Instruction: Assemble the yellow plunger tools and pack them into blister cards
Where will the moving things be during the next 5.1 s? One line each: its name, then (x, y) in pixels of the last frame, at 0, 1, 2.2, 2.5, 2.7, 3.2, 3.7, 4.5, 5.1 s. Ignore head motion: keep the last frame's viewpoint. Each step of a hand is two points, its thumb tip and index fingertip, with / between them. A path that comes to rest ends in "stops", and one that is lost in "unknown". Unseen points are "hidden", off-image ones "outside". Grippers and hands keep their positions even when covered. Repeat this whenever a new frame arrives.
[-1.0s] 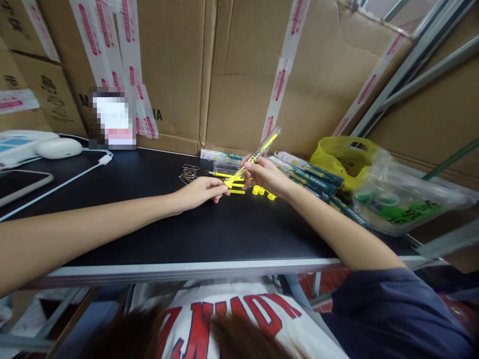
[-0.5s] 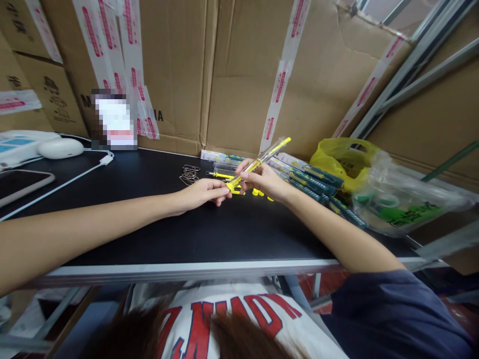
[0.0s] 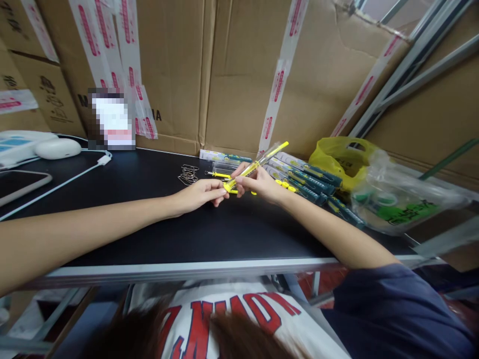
yellow plunger tool with clear barrel: (255, 166) (237, 160) (227, 172) (226, 172) (227, 173) (225, 171) (225, 171) (225, 166) (225, 166)
left hand: (229, 192)/(225, 199) (212, 162)/(210, 173) (203, 153)/(198, 168) (201, 154)/(198, 169) (199, 154)/(198, 168) (197, 153)/(196, 167) stops
right hand: (234, 180)/(234, 178) (252, 179)/(247, 175) (269, 189)/(266, 187) (268, 183)/(266, 180) (259, 182)/(260, 177) (254, 185)/(257, 178) (253, 187)/(260, 178) (250, 171)/(257, 167) (249, 175)/(257, 168)

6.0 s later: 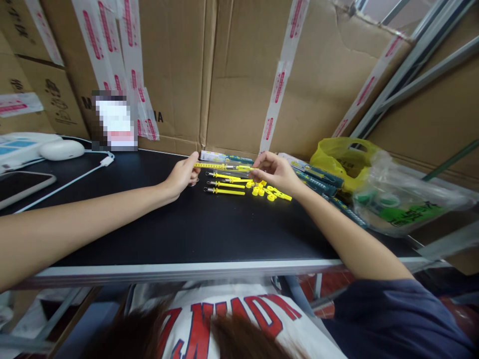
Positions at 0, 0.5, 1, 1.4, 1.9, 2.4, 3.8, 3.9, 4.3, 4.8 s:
yellow threaded collar: hidden hidden hidden (262, 179) (262, 178) (263, 158) (255, 164) (255, 162) (255, 167) (256, 167)
right hand: (252, 172)/(257, 169) (259, 163)/(259, 164) (259, 195)/(254, 193) (260, 177)/(257, 172) (261, 177)/(258, 176) (264, 157)/(262, 157) (254, 168)/(256, 164) (254, 167)/(257, 163) (256, 159)/(253, 165) (256, 159)/(257, 165)

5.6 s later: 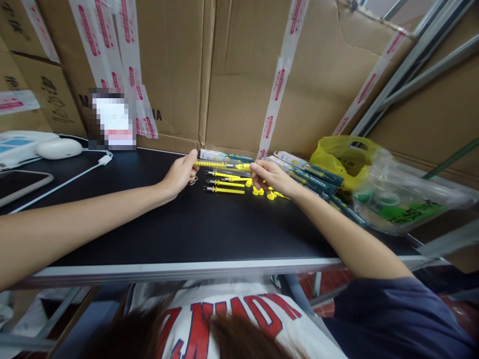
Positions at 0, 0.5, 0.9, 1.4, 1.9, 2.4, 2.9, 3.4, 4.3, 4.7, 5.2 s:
small yellow end cap: hidden hidden (255, 192) (256, 191) (263, 160) (258, 160) (258, 159) (258, 160) (258, 164) stops
right hand: (249, 164)/(255, 177) (248, 168)/(256, 175) (252, 178)/(256, 170) (260, 194)/(254, 192) (260, 164)/(264, 161) (255, 166)/(260, 162) (255, 162)/(260, 162) (256, 159)/(262, 164) (259, 156)/(263, 175) (259, 156)/(262, 176) (256, 163)/(259, 177)

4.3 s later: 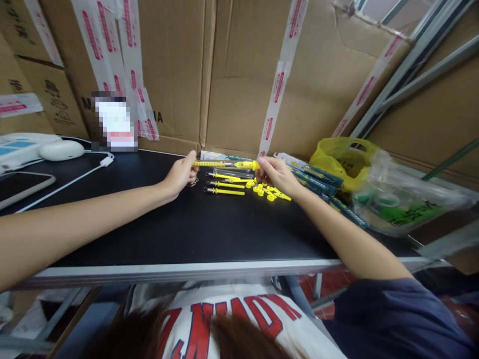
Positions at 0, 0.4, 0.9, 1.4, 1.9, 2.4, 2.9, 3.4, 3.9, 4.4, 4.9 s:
right hand: (259, 158)/(262, 176) (259, 158)/(262, 177) (256, 164)/(259, 179) (257, 162)/(261, 169) (257, 162)/(261, 167) (259, 158)/(261, 173) (256, 163)/(260, 170) (256, 165)/(259, 170) (257, 164)/(259, 163) (256, 168)/(257, 163) (252, 172)/(254, 164)

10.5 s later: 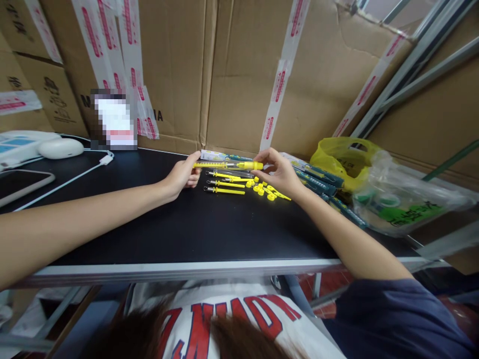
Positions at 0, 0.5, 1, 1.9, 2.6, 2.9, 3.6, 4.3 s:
yellow threaded collar: (255, 166) (259, 162) (258, 162) (256, 164) (256, 161) (255, 165) (259, 159) (261, 157)
small yellow end cap: (260, 166) (263, 162) (263, 163) (261, 165) (261, 162) (259, 166) (265, 159) (266, 158)
left hand: (200, 153)/(196, 172) (201, 151)/(203, 168) (202, 151)/(202, 169) (201, 147)/(197, 163) (204, 146)/(198, 161) (203, 146)/(197, 161) (210, 156)/(205, 157) (209, 163)/(206, 154)
right hand: (251, 173)/(257, 164) (255, 169)/(261, 161) (254, 169)/(261, 161) (252, 173)/(257, 162) (254, 170)/(259, 161) (251, 175)/(259, 164) (258, 167)/(264, 159) (260, 164)/(265, 157)

